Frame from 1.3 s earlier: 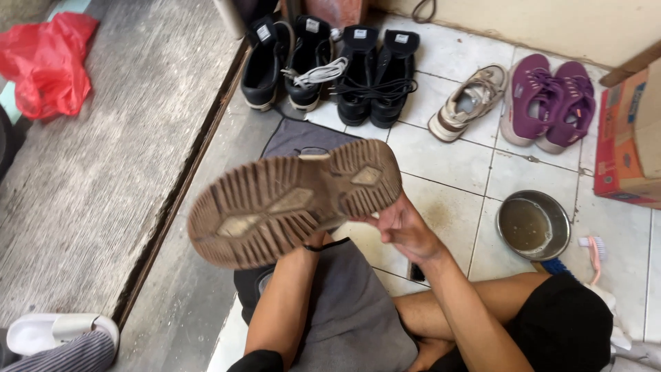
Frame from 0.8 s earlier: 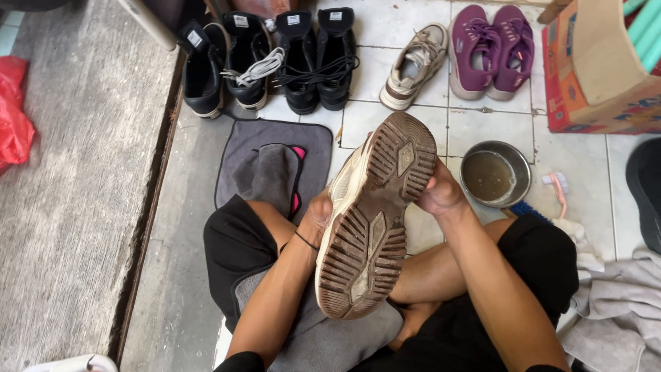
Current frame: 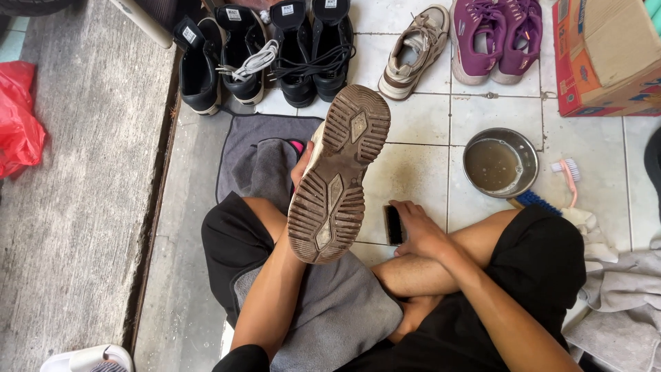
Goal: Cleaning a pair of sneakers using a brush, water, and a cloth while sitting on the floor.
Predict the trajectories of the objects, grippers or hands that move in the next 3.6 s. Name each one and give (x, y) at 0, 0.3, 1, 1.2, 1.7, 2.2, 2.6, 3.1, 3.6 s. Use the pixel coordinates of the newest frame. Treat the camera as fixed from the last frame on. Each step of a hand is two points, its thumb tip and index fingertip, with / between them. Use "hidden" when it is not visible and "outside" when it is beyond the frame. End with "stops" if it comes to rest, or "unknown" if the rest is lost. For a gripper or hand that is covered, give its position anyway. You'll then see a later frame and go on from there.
beige sneaker with brown sole: (337, 174) (324, 164) (381, 141) (388, 151) (380, 155) (368, 162) (367, 171) (365, 170) (361, 171)
wooden brush with black bristles: (393, 224) (388, 223) (518, 147) (507, 156) (516, 154) (517, 146) (523, 147) (519, 152) (520, 158)
left hand: (310, 147)/(332, 145) (305, 148)/(323, 144) (351, 160)/(357, 147) (377, 175)/(374, 159) (371, 179)/(363, 171) (362, 176)/(352, 179) (370, 206)/(368, 195) (356, 190)/(355, 191) (358, 182)/(356, 179)
right hand: (396, 255)/(390, 201) (397, 248)/(381, 197) (497, 172)/(535, 135) (495, 170)/(516, 143) (496, 162)/(538, 141) (499, 158)/(545, 133) (504, 160)/(550, 134) (501, 164)/(548, 136) (503, 169)/(548, 140)

